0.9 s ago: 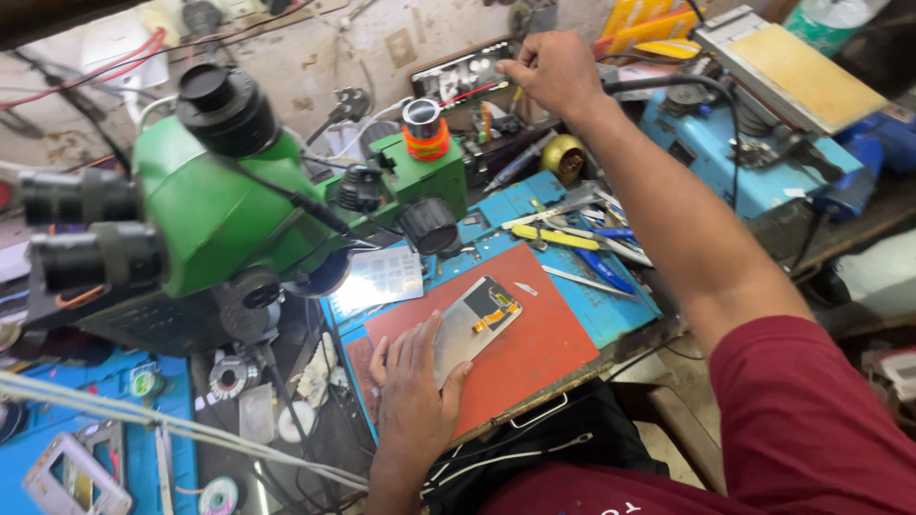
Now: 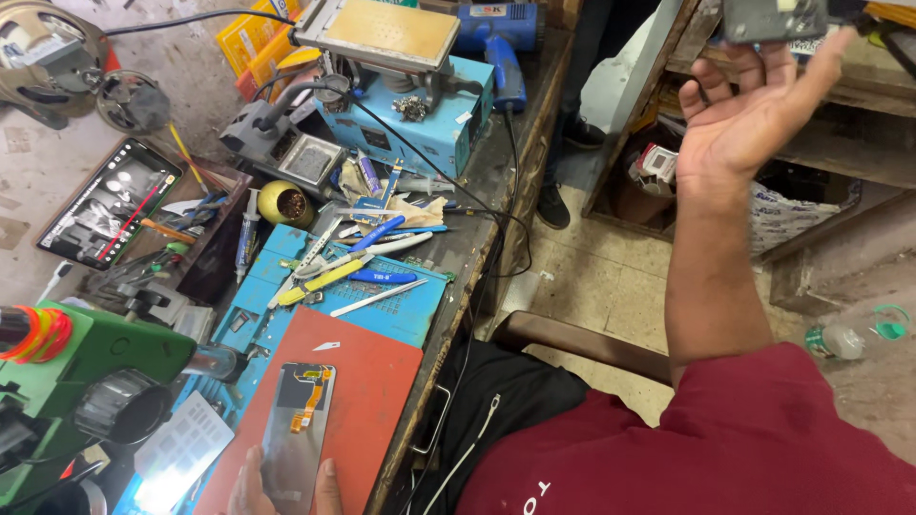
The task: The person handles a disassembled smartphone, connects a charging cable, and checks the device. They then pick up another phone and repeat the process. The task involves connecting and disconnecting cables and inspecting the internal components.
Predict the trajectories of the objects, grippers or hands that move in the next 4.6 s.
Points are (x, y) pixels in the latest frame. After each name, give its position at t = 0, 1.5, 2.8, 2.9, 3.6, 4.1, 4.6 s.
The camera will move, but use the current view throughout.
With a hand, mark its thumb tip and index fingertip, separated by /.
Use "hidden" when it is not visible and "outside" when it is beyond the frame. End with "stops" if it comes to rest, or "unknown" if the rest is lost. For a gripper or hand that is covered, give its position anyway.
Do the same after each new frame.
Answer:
black disassembled smartphone: (774, 20) (375, 448) (349, 387) (351, 387) outside outside outside
white charging cable: (465, 455) (465, 455) (465, 455) outside (306, 481) (310, 510) (440, 395)
left hand: (327, 462)/(254, 454) (377, 477)/(364, 450) outside outside outside/(330, 511) outside outside
right hand: (839, 66)/(754, 36) (354, 407)/(334, 406) (345, 368)/(320, 357) (348, 366)/(322, 357) (357, 501)/(314, 492) (494, 389)/(472, 399) (471, 205)/(473, 195)

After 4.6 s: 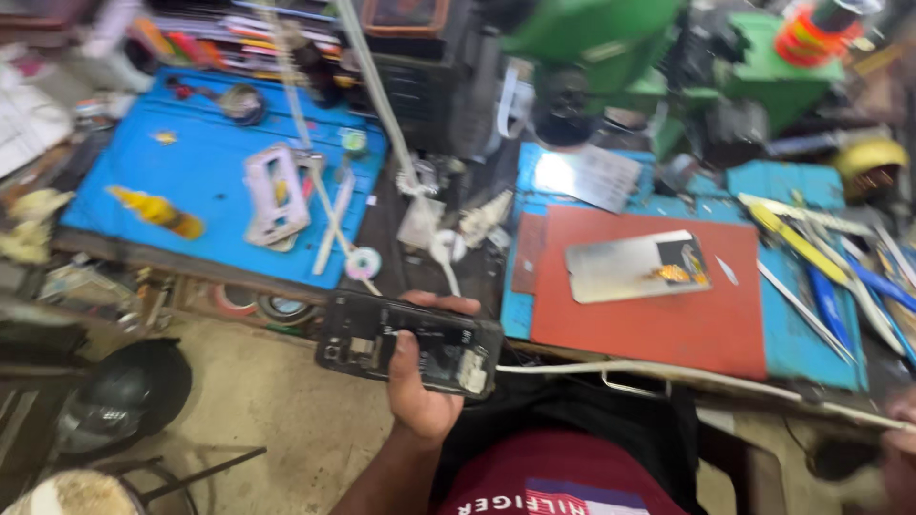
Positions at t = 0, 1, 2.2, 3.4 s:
black disassembled smartphone: (411, 345) (456, 337) (442, 325) (435, 338)
white charging cable: (572, 368) (450, 262) (525, 405) (447, 266)
left hand: (402, 334)/(428, 299) (446, 329)/(470, 288) (420, 311)/(450, 277) (436, 330)/(457, 293)
right hand: (913, 401)/outside (564, 387)/(565, 369) (569, 389)/(571, 363) (546, 375)/(536, 362)

